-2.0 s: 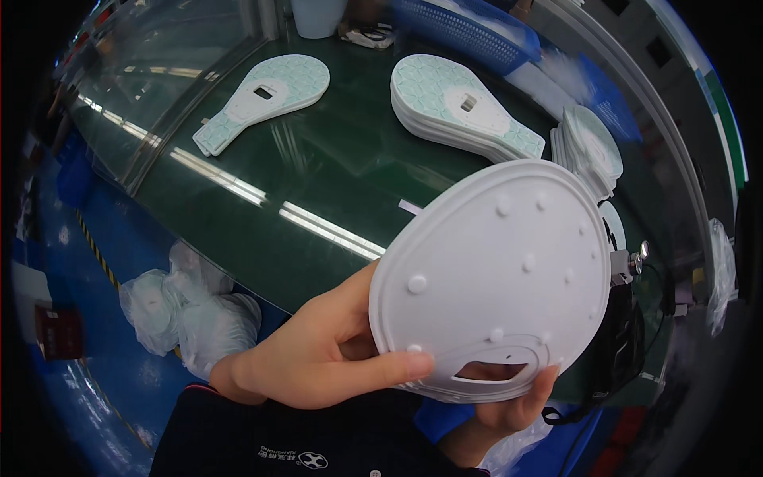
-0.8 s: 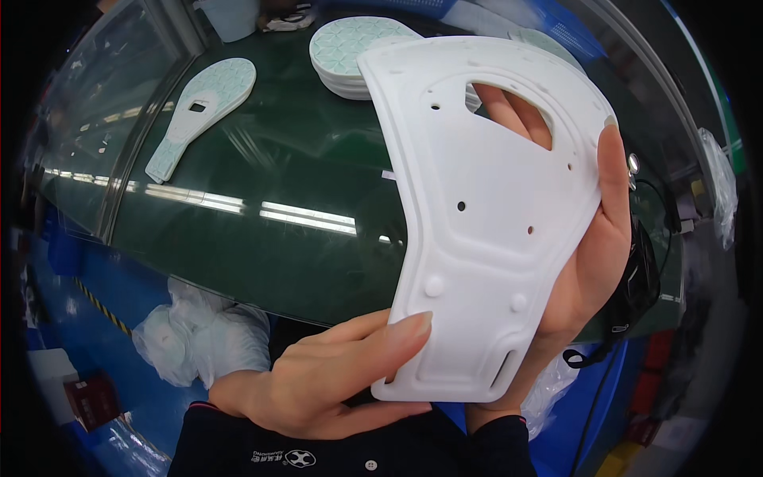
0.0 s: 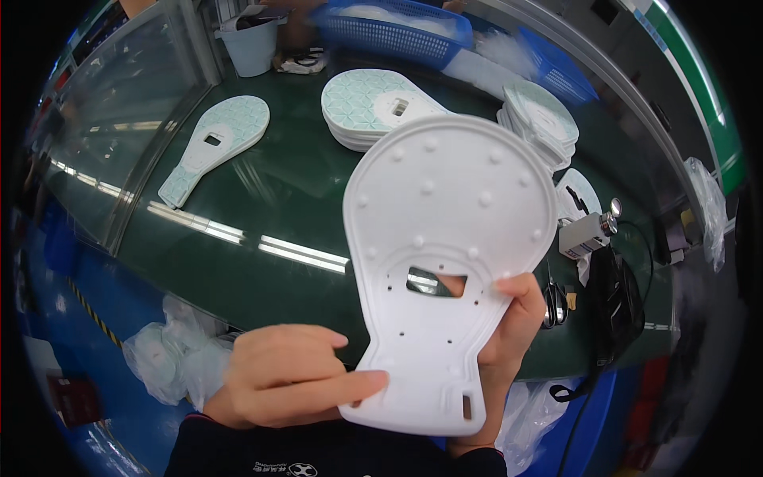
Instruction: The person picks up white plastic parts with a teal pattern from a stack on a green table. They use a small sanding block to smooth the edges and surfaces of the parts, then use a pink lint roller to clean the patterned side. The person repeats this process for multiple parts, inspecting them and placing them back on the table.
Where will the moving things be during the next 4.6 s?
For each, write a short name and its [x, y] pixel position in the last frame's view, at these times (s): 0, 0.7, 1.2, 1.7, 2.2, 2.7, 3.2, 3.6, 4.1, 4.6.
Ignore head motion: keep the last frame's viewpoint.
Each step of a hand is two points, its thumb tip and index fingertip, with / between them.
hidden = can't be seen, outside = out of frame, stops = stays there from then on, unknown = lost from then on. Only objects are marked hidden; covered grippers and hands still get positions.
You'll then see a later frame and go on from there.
white plastic part with teal pattern: [439, 262] [407, 355] [388, 334] [402, 346] [410, 345] [403, 340] [397, 330] [390, 321] [385, 331] [379, 339]
left hand: [354, 391]/[367, 372] [360, 381]/[355, 379] [368, 391]/[315, 325] [378, 395]/[367, 329] [380, 385]/[378, 336] [402, 359]/[404, 351] [390, 348]/[393, 343] [369, 339]/[364, 325] [365, 351]/[362, 340] [365, 355]/[364, 352]
right hand: [502, 283]/[486, 223] [446, 389]/[531, 297] [451, 363]/[519, 311] [453, 339]/[485, 305] [460, 341]/[505, 292] [412, 425]/[494, 327] [505, 323]/[527, 278] [531, 301]/[553, 280] [523, 271]/[528, 268] [543, 266]/[549, 258]

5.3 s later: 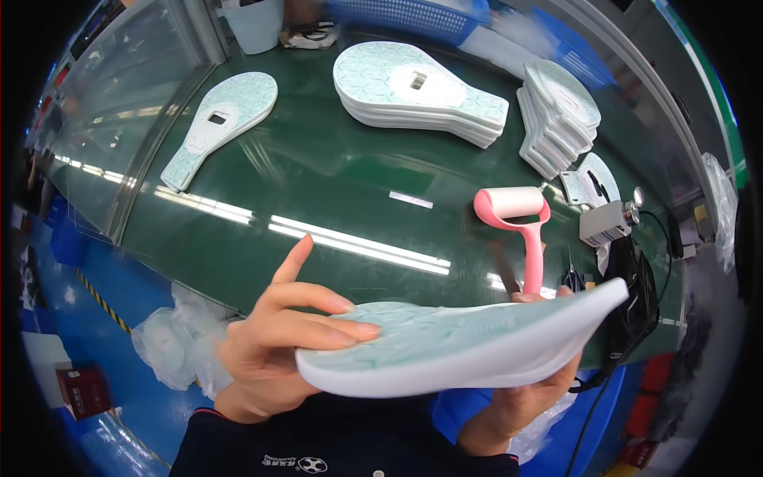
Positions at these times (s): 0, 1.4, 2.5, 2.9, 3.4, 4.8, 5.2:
white plastic part with teal pattern: [453, 346] [442, 341] [348, 267] [356, 275] [347, 285] [405, 275] [426, 294]
left hand: [359, 359]/[337, 335] [418, 378]/[402, 340] [213, 116]/[218, 95] [253, 130]/[260, 109] [255, 139]/[265, 119] [360, 350]/[347, 279] [379, 370]/[371, 316]
right hand: [496, 381]/[556, 299] [488, 329]/[490, 264] [426, 431]/[439, 296] [467, 429]/[440, 325] [454, 433]/[449, 325] [592, 286]/[597, 290] [548, 250]/[563, 242]

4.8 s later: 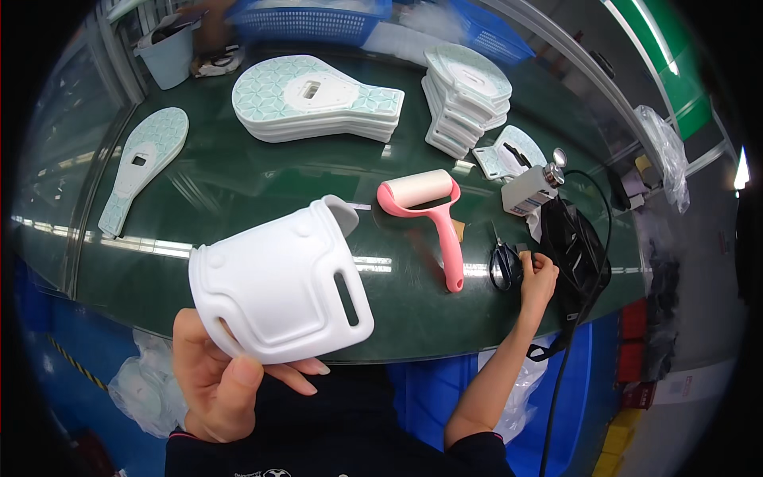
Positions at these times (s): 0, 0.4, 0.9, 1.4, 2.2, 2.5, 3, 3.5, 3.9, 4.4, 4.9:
white plastic part with teal pattern: [280, 280] [306, 295] [324, 284] [330, 292] [328, 286] [338, 291] [333, 286] [309, 285] [309, 284] [320, 280] [326, 281]
small tan sanding block: hidden [460, 231] [472, 230] [471, 345] [412, 387] [415, 391] [424, 379] [405, 390] [394, 387] [392, 377] [410, 372]
left hand: [246, 354]/[235, 292] [275, 372]/[259, 323] [307, 375]/[285, 319] [331, 378]/[300, 323] [322, 388]/[328, 354] [330, 392]/[332, 354] [331, 390]/[332, 351] [333, 378]/[299, 308] [336, 376]/[297, 321] [343, 371]/[301, 324] [347, 381]/[312, 333]
right hand: [530, 255]/[537, 258] [470, 229]/[486, 218] [486, 228]/[485, 221] [457, 355]/[461, 316] [381, 371]/[421, 363] [383, 366]/[418, 367] [376, 372]/[420, 360] [368, 383]/[412, 373] [353, 372]/[395, 378] [350, 353]/[375, 376] [365, 357]/[400, 377]

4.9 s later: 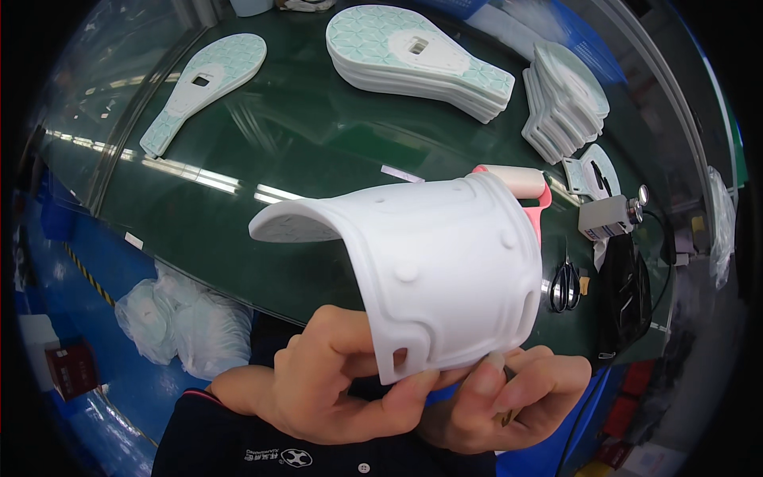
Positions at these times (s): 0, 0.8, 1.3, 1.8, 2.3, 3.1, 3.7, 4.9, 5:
white plastic part with teal pattern: [429, 265] [434, 266] [440, 280] [437, 278] [434, 272] [426, 270] [400, 249] [418, 274] [424, 273]
small tan sanding block: [508, 394] [497, 396] [501, 403] [511, 397] [531, 400] [476, 395] [556, 342] [526, 388] [522, 401]
left hand: [420, 386]/[398, 324] [439, 401]/[433, 334] [429, 389]/[423, 334] [429, 393]/[417, 337] [430, 389]/[419, 330] [421, 382]/[407, 328] [395, 357]/[364, 292] [407, 388]/[401, 350] [412, 387]/[406, 352]
right hand: [461, 367]/[495, 397] [446, 363]/[483, 384] [449, 370]/[482, 403] [476, 364]/[505, 402] [496, 384]/[525, 400] [440, 364]/[481, 391] [552, 319]/[574, 335] [501, 372]/[515, 389] [490, 378]/[509, 396]

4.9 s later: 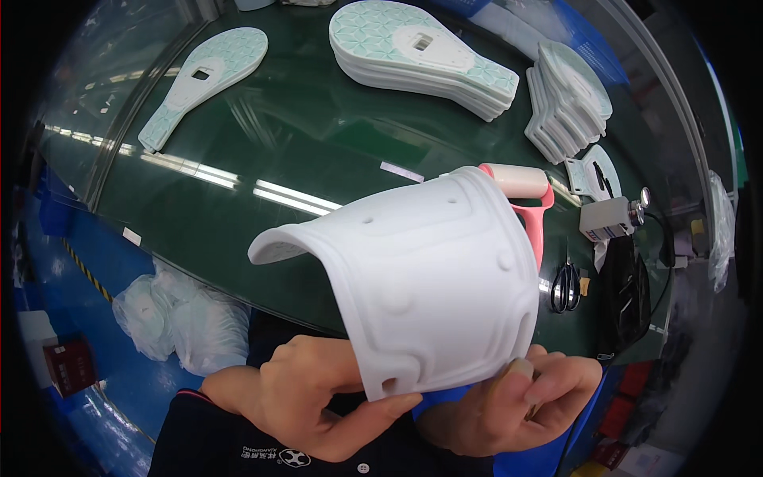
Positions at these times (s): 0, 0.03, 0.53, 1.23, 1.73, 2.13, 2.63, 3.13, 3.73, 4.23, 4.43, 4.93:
white plastic part with teal pattern: [423, 274] [429, 273] [417, 275] [436, 292] [422, 297] [409, 294] [411, 288] [408, 294] [398, 311] [465, 247] [471, 227] [410, 257]
small tan sanding block: [532, 391] [529, 405] [597, 284] [556, 274] [556, 274] [556, 274] [556, 274] [556, 274] hidden hidden hidden hidden
pink lint roller: [522, 200] [522, 200] [522, 200] [522, 200] [522, 200] [522, 200] [606, 319] [614, 299] [532, 194] stops
left hand: [411, 391]/[405, 353] [416, 390]/[411, 355] [403, 387]/[407, 359] [404, 396]/[414, 357] [392, 391]/[383, 348] [373, 369]/[386, 350] [380, 348]/[384, 343] [366, 345]/[371, 344] [340, 374]/[323, 382] [387, 462]/[401, 426] [353, 399]/[248, 179] [280, 262]/[300, 175]
right hand: [505, 374]/[519, 392] [494, 381]/[513, 398] [596, 267]/[596, 263] [466, 369]/[489, 322] [449, 368]/[468, 335] [538, 235]/[556, 226] [635, 361]/[615, 309] [622, 337]/[633, 304] [549, 272]/[522, 250] [538, 292]/[513, 242] [521, 332]/[505, 246] [439, 337]/[416, 288]

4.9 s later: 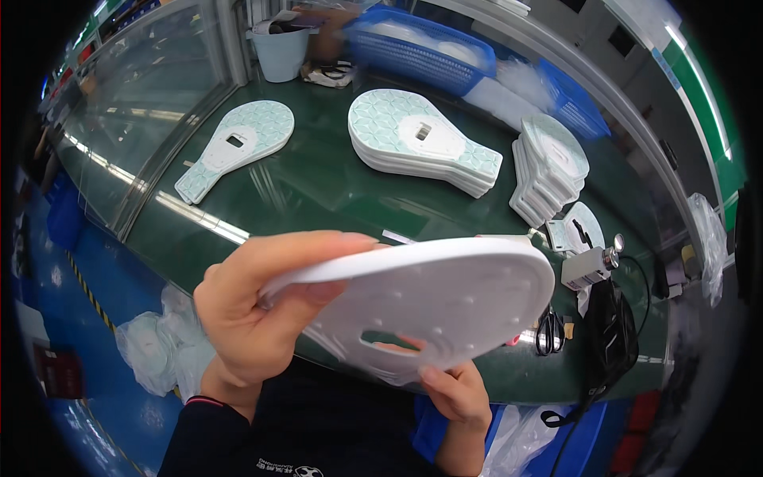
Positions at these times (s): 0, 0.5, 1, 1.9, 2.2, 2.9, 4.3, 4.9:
white plastic part with teal pattern: [411, 304] [444, 330] [460, 314] [444, 316] [452, 320] [440, 335] [411, 365] [420, 352]
left hand: [349, 296]/[365, 257] [405, 383]/[427, 375] [348, 400]/[367, 395] [398, 318]/[367, 259] [391, 338]/[373, 274] [366, 349]/[352, 306] [368, 380]/[374, 352] [379, 410]/[380, 328]
right hand: [434, 369]/[416, 334] [548, 333]/[506, 283] [558, 325]/[531, 283] [530, 378]/[511, 327] [544, 370]/[522, 322] [540, 383]/[518, 338] [421, 390]/[446, 359] [481, 363]/[493, 346]

